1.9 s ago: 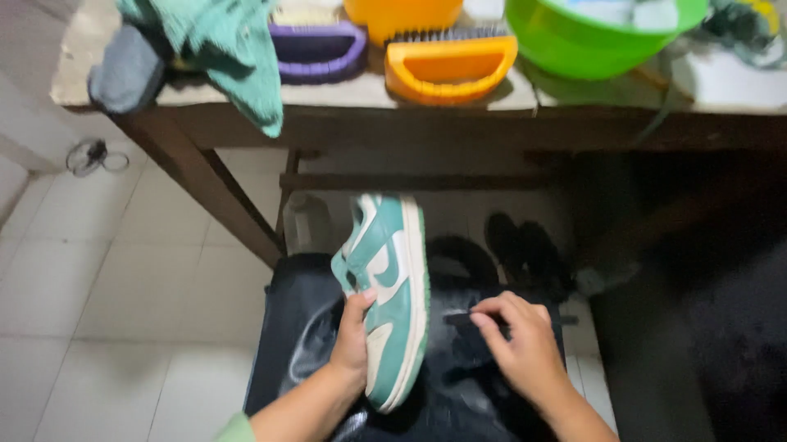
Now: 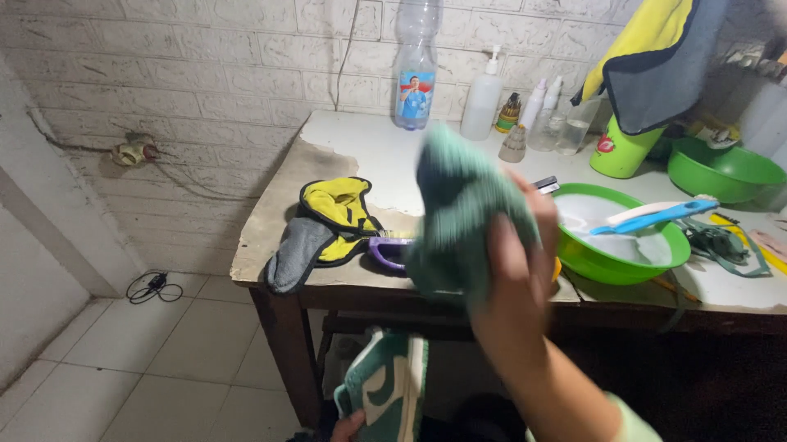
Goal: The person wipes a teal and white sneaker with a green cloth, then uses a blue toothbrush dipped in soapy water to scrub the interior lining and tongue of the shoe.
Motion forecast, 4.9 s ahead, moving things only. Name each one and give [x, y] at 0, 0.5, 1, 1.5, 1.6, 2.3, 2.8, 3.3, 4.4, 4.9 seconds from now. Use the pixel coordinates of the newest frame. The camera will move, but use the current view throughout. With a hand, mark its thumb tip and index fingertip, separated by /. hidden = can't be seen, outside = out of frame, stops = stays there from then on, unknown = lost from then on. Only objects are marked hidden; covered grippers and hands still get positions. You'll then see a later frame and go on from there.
teal and white sneaker: hidden outside [430, 402] [455, 427] [451, 431] outside outside outside outside outside
green cloth: [465, 219] [435, 420] outside outside outside outside [532, 428] outside outside outside
right hand: [494, 225]/[493, 200] outside/[428, 430] outside outside outside outside outside/[529, 430] outside outside outside

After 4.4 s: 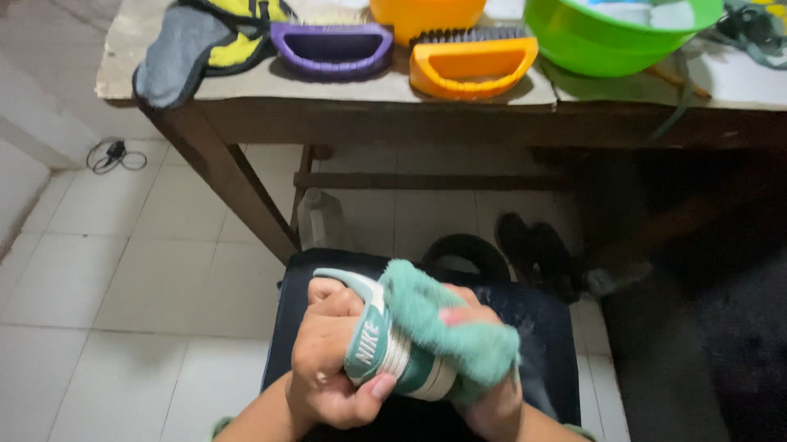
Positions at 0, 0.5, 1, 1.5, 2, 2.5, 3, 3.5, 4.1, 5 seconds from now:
teal and white sneaker: [391, 350] [335, 283] [341, 291] [328, 285] [334, 294] [308, 287] [261, 280] [278, 262] [295, 243] [231, 234]
green cloth: [449, 325] [415, 297] [446, 351] [423, 336] [397, 346] [381, 324] [358, 285] [335, 277] [360, 218] [325, 279]
left hand: [387, 377]/[357, 375] [257, 245]/[299, 225] [253, 237]/[292, 224] [249, 248]/[301, 232] [239, 247]/[301, 226] [240, 264]/[287, 235] [181, 270]/[201, 250] unknown
right hand: [467, 356]/[435, 337] [429, 306]/[416, 290] [448, 390]/[441, 360] [441, 438]/[408, 332] [387, 414]/[368, 389] [400, 410]/[363, 319] [352, 320]/[353, 282] [333, 260]/[318, 262] [342, 237]/[343, 230] [338, 309]/[316, 261]

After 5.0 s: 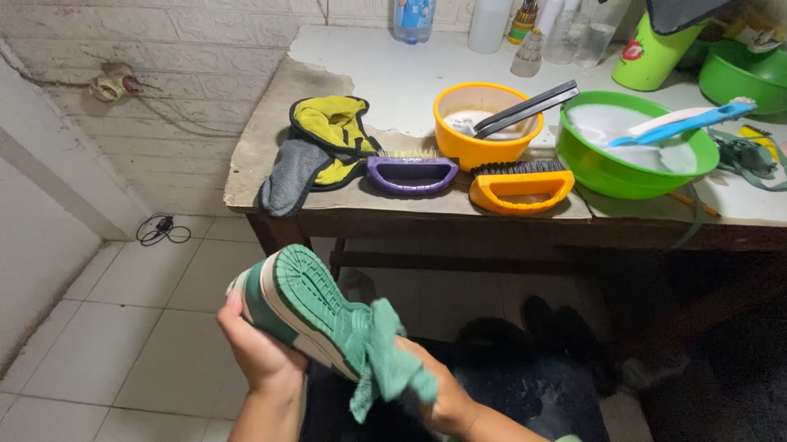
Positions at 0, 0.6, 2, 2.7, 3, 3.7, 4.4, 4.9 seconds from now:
teal and white sneaker: [314, 313] [346, 300] [600, 437] outside outside [577, 430] [582, 421] [569, 413]
green cloth: [387, 359] [327, 144] [329, 150] stops
left hand: [240, 297]/[268, 281] [324, 295]/[318, 304] outside outside outside [554, 429]/[567, 396] [566, 342]/[559, 353] [578, 426]/[553, 359]
right hand: [413, 389]/[384, 341] [325, 105]/[384, 78] [632, 434]/[627, 428] [622, 362]/[618, 366] [623, 359]/[639, 332] [609, 438]/[596, 387] [624, 441]/[598, 354] [591, 404]/[588, 345]

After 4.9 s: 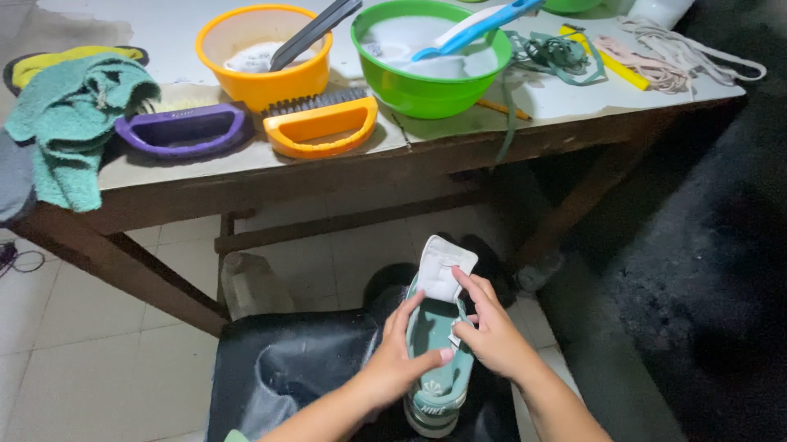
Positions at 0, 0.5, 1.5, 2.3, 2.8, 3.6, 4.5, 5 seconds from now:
teal and white sneaker: [439, 338] [413, 328] [436, 245] [429, 257] [430, 263] [426, 276] [444, 342] [445, 324]
blue toothbrush: [480, 28] [480, 28] [481, 32] [509, 28] [508, 40] [490, 53] [483, 365] [468, 351]
left hand: [443, 348]/[423, 292] [392, 323]/[395, 287] [403, 260]/[412, 224] [400, 254]/[406, 228] [398, 270]/[403, 242] [396, 290]/[401, 255] [431, 350]/[415, 305] [456, 396]/[437, 378]
right hand: [457, 324]/[452, 269] [425, 280]/[420, 267] [499, 47]/[505, 28] [461, 29]/[465, 60] outside/[485, 71] [532, 7]/[494, 76] [519, 427]/outside [480, 371]/[472, 395]

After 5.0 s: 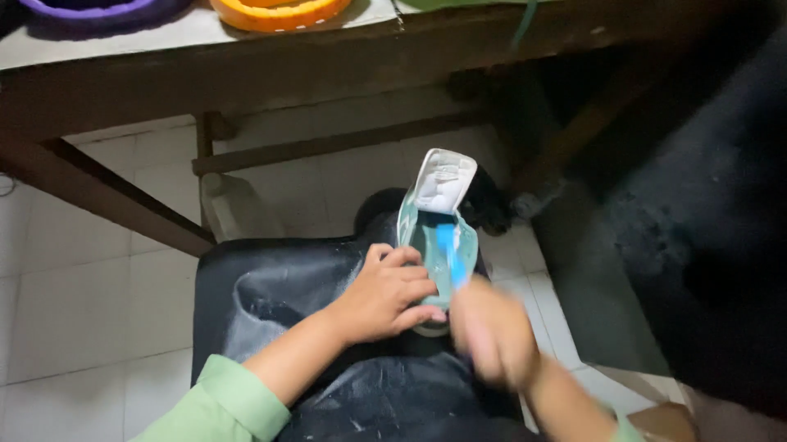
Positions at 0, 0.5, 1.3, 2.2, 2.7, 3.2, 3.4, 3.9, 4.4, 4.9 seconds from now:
blue toothbrush: [459, 273] [456, 273] [450, 280] [450, 233] [461, 257] [469, 272] [470, 280] [462, 278] [460, 264] [472, 246]
left hand: [444, 316]/[426, 299] [435, 307]/[419, 298] [432, 305]/[418, 299] [427, 306]/[415, 300] [428, 306]/[418, 303] [443, 310]/[421, 306] [441, 312]/[421, 307] [438, 309]/[416, 306] [440, 309]/[419, 304] [460, 308]/[429, 306]
right hand: [471, 293]/[461, 315] [453, 296]/[455, 313] [427, 312]/[442, 328] [433, 282]/[437, 297] [450, 318]/[443, 333] [463, 324]/[466, 348] [488, 294]/[480, 339] [501, 293]/[470, 335] [498, 282]/[471, 329] [501, 281]/[484, 315]

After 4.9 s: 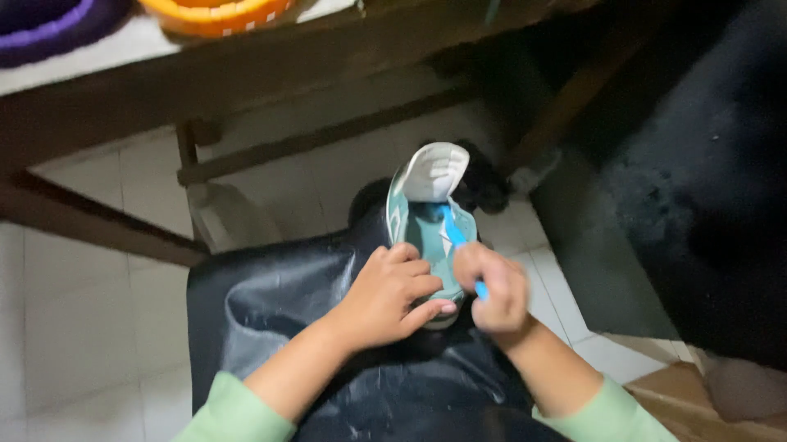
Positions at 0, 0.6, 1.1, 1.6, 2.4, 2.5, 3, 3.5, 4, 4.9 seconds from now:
teal and white sneaker: [430, 233] [434, 234] [428, 234] [423, 233] [422, 212] [420, 192] [411, 163] [403, 170] [426, 257] [431, 258]
blue toothbrush: [460, 243] [467, 269] [457, 276] [443, 263] [583, 218] [718, 111] outside outside [598, 108] [446, 307]
left hand: [455, 307]/[424, 306] [453, 308]/[424, 304] [440, 309]/[414, 305] [435, 308]/[409, 305] [428, 286]/[406, 275] [423, 274]/[406, 259] [415, 241]/[398, 231] [408, 250]/[392, 239] [439, 334]/[418, 321] [432, 344]/[430, 339]
right hand: [492, 279]/[478, 315] [504, 268]/[487, 313] [503, 277]/[460, 313] [498, 261]/[463, 312] outside/[761, 320] unknown

